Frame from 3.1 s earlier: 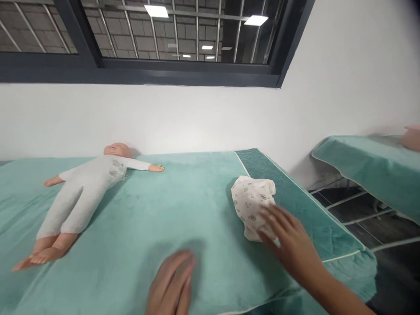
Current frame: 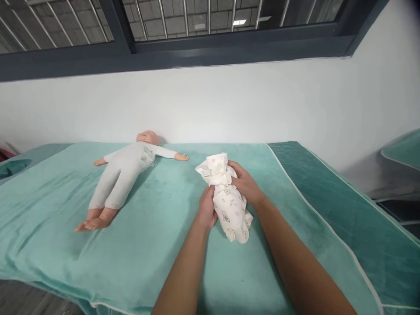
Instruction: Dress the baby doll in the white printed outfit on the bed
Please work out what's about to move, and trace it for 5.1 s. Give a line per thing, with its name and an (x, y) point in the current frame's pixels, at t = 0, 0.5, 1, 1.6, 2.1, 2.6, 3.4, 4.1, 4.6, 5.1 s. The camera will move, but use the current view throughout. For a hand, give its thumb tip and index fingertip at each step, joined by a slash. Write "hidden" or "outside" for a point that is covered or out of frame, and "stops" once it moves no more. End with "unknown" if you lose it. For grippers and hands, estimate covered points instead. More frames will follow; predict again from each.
white printed baby top: (227, 199) (227, 193) (222, 198) (221, 201) (224, 197) (226, 195) (234, 193) (251, 198) (221, 199) (217, 202)
white printed baby pants: hidden hidden (258, 187) (257, 181) (259, 184) (278, 184) (292, 182) (301, 198) (308, 208) (317, 217)
left hand: (218, 183)/(222, 184) (208, 180)/(218, 175) (202, 184)/(216, 182) (202, 182)/(220, 179) (193, 180)/(204, 173) (192, 181)/(201, 173) (194, 178)/(206, 171) (202, 183)/(199, 178) (174, 180)/(173, 179) (173, 178)/(177, 175)
right hand: (225, 178)/(223, 166) (247, 165)/(249, 165) unknown

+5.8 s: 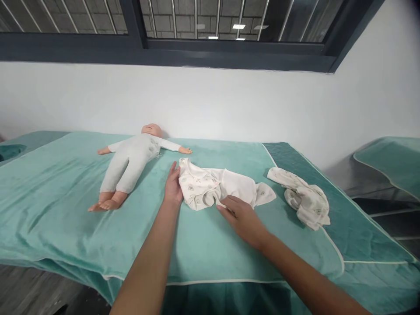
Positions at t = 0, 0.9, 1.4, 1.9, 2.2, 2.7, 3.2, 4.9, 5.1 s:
white printed baby top: (220, 186) (216, 202) (225, 176) (223, 199) (223, 190) (223, 182) (216, 202) (214, 181) (213, 180)
right hand: (219, 206)/(224, 215) (198, 191)/(196, 192) (236, 128)/(228, 125) (237, 167)/(231, 151) (255, 149)/(245, 143) (297, 158)/(277, 158) (248, 177)/(239, 171) (224, 163)/(231, 159) (224, 163)/(231, 162)

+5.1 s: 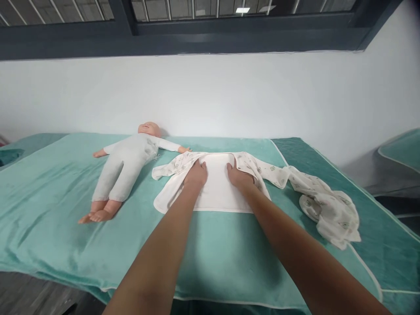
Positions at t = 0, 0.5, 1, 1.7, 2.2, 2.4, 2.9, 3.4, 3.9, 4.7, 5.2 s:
white printed baby top: (217, 183) (217, 183) (217, 182) (217, 183) (217, 182) (217, 183) (216, 184) (208, 186) (213, 185) (210, 188) (211, 188)
left hand: (204, 162)/(196, 157) (204, 163)/(196, 161) (209, 173)/(199, 166) (212, 178)/(204, 170) (212, 181)/(205, 173) (212, 183)/(206, 174) (209, 189)/(207, 179) (164, 184)/(162, 176) (157, 172)/(157, 167) (152, 170)/(151, 159) (160, 170)/(157, 166)
right hand: (229, 164)/(236, 162) (230, 164)/(235, 164) (226, 171)/(231, 163) (221, 179)/(229, 169) (220, 182)/(226, 172) (220, 184)/(226, 173) (220, 193)/(224, 180) (210, 185)/(213, 175) (193, 166)/(194, 161) (205, 171)/(200, 162) (193, 168)/(194, 160)

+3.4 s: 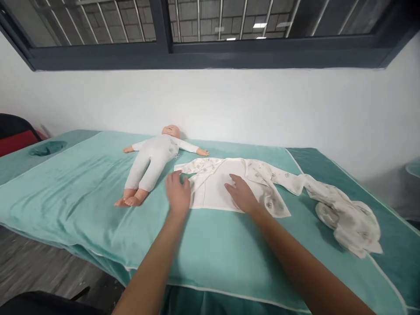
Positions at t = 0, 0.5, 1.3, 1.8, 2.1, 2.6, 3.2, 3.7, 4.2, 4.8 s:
white printed baby top: (224, 185) (229, 185) (225, 187) (226, 188) (226, 187) (227, 186) (229, 187) (235, 186) (234, 186) (229, 187)
left hand: (186, 178)/(184, 171) (179, 168)/(179, 163) (175, 166)/(174, 156) (180, 167)/(177, 163) (174, 168)/(178, 163) (199, 170)/(203, 170) (197, 189)/(196, 184) (225, 201)/(233, 196) (207, 194)/(208, 195) (204, 196)/(209, 194)
right hand: (227, 184)/(229, 175) (211, 166)/(211, 162) (222, 170)/(217, 163) (212, 167)/(212, 160) (210, 166)/(213, 158) (210, 166)/(215, 157) (215, 168)/(214, 163) (226, 165)/(224, 156) (221, 159)/(221, 156) (211, 169)/(207, 163)

